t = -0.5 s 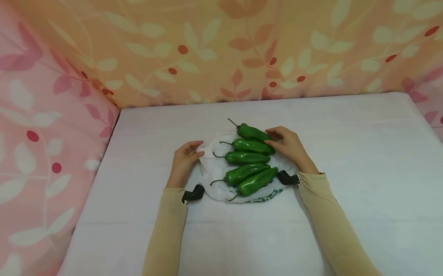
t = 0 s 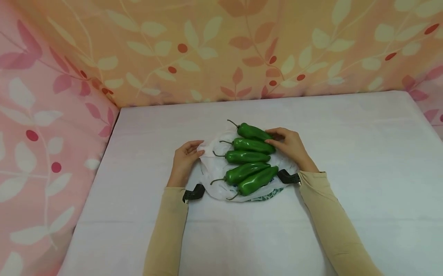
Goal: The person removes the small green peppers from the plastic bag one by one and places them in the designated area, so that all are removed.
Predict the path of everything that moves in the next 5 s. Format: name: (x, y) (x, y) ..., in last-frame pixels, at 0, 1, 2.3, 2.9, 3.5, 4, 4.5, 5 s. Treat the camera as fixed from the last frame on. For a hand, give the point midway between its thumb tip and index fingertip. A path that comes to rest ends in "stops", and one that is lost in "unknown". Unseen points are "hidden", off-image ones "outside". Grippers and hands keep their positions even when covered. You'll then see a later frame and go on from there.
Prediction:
green pepper: (253, 132) (267, 121) (303, 115) stops
right hand: (266, 137) (277, 127) (309, 121) (310, 124) (308, 125) (313, 122) (311, 117) (289, 126)

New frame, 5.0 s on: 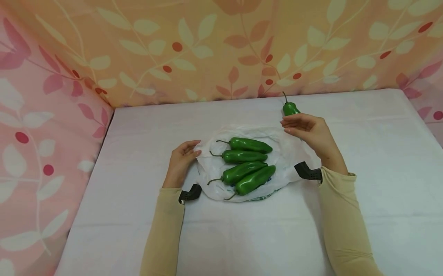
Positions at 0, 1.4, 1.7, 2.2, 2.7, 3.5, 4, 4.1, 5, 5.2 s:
right hand: (285, 125) (262, 145) (262, 146) (262, 145) (260, 147) (260, 145) (260, 143) (261, 142) stops

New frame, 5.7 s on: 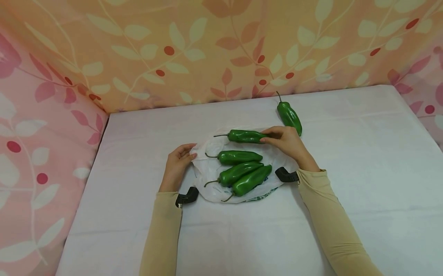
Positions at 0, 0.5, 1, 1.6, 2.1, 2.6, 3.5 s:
green pepper: (248, 136) (250, 133) (256, 127) (263, 119) (270, 115) (278, 110) (299, 107)
right hand: (261, 138) (264, 135) (270, 130) (278, 124) (284, 121) (292, 117) (311, 113)

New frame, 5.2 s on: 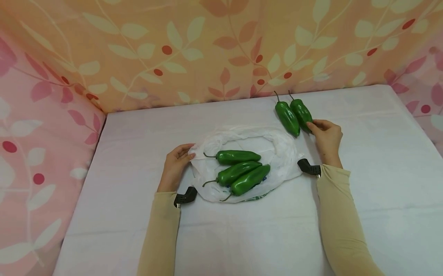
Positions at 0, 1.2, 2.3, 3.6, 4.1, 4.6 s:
right hand: (310, 121) (314, 120) (268, 130) (248, 154) stops

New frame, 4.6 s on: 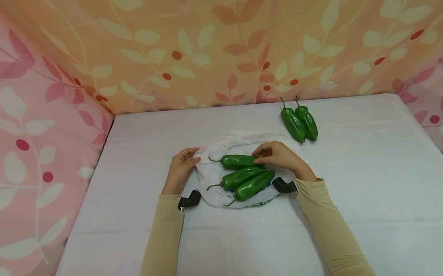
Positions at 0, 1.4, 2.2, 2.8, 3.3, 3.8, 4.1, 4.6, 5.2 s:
green pepper: (242, 162) (241, 162) (242, 160) (245, 155) (248, 151) (251, 146) (254, 143) (258, 137) (262, 132)
right hand: (253, 160) (253, 161) (254, 162) (257, 158) (259, 154) (263, 150) (265, 148) (270, 144) (275, 138)

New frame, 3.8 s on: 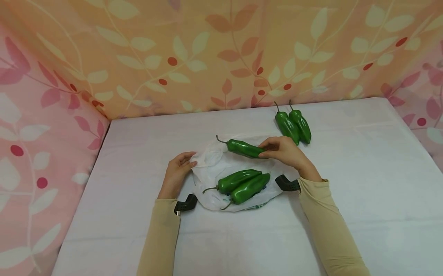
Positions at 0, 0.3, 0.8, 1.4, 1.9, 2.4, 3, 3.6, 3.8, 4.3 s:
green pepper: (246, 149) (249, 146) (252, 140) (257, 135) (264, 129) (273, 125) (283, 119) (293, 116) (295, 116) (304, 114)
right hand: (258, 153) (260, 151) (265, 146) (269, 141) (276, 136) (285, 132) (296, 128) (303, 126) (305, 126) (312, 125)

